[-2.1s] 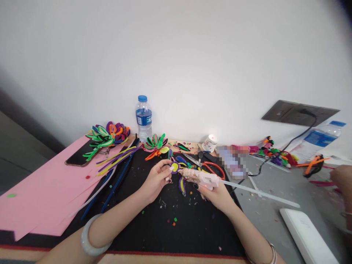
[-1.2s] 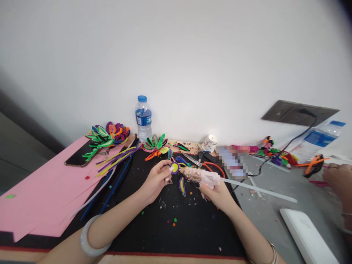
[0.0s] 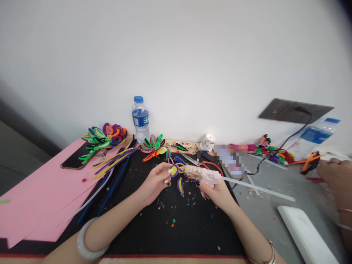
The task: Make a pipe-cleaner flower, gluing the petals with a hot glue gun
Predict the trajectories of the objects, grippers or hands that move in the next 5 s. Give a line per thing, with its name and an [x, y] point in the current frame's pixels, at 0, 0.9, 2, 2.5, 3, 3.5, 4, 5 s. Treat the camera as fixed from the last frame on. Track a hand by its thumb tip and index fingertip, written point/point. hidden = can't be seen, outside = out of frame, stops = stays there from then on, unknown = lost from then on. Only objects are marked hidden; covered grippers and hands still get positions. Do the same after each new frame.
right hand: [198, 182]/[193, 175] [198, 183]/[193, 176] [197, 186]/[202, 192] [197, 186]/[199, 189] [198, 185]/[197, 184] [198, 182]/[199, 185] [198, 181]/[197, 181] [198, 182]/[199, 185]

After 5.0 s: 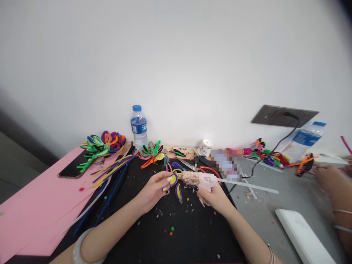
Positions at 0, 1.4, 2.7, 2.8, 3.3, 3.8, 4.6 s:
pink hot glue gun: [204, 180] [255, 167] [254, 171] [254, 172] [255, 176] [256, 180] [256, 180]
left hand: [171, 179]/[172, 176] [170, 179]/[171, 174] [169, 177]/[170, 173] [169, 177]/[170, 173] [169, 176]/[168, 174] [170, 174]/[166, 172] [167, 173]/[166, 171]
right hand: [195, 187]/[197, 190] [244, 172]/[244, 176] [253, 177]/[259, 176] [254, 178]/[260, 179] [223, 167]/[221, 161] [99, 201]/[90, 201] [111, 162]/[111, 165]

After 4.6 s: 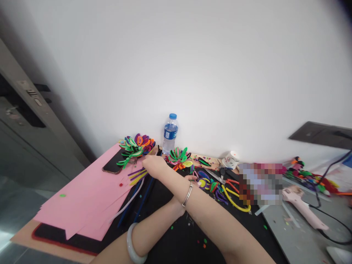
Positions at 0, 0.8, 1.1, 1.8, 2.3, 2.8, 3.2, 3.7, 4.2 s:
yellow and purple pipe-cleaner petal: [202, 183] [202, 183] [202, 184] [203, 185] [202, 184] [204, 184] [205, 184] [206, 185] [208, 188]
yellow pipe cleaner: [137, 172] [137, 172] [136, 173] [137, 174] [140, 164] [188, 168] [230, 191] [230, 191] [227, 191]
right hand: [148, 163]/[146, 166] [147, 169]/[144, 171] [146, 170]/[143, 171] [142, 174]/[142, 175] [149, 167]/[143, 167] [189, 161]/[187, 159] [226, 174]/[225, 175] [228, 180]/[229, 189] [223, 184]/[226, 195]

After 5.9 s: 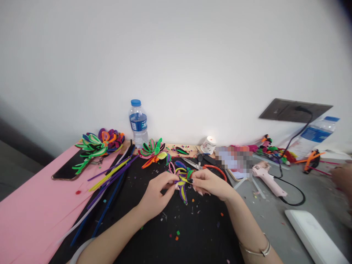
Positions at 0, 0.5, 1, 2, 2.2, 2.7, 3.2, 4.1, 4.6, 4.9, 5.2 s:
yellow and purple pipe-cleaner petal: [180, 183] [181, 184] [182, 186] [183, 192] [183, 191] [178, 183] [177, 181] stops
yellow pipe cleaner: [191, 183] [188, 183] [188, 185] [186, 189] [186, 188] [200, 191] [199, 190] [187, 200] [185, 201] stops
left hand: [175, 185]/[179, 183] [175, 187]/[180, 184] [177, 188]/[181, 187] [178, 192]/[184, 192] [177, 191]/[183, 192] [176, 183]/[176, 180] [175, 180]/[174, 177] stops
right hand: [190, 180]/[196, 190] [190, 183]/[199, 191] [191, 186]/[202, 193] [190, 189]/[202, 195] [190, 188]/[201, 196] [191, 181]/[195, 195] [191, 182]/[194, 188] [186, 189]/[186, 193] [183, 190]/[183, 194] stops

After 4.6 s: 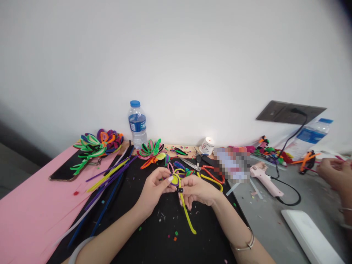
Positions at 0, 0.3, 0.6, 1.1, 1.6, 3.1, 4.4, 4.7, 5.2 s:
yellow pipe cleaner: [183, 202] [182, 203] [182, 203] [179, 203] [176, 202] [170, 195] [169, 191] stops
right hand: [181, 191]/[181, 195] [180, 191]/[179, 196] [180, 192]/[179, 195] [178, 191]/[177, 194] [176, 190]/[174, 194] [174, 185]/[173, 189] stops

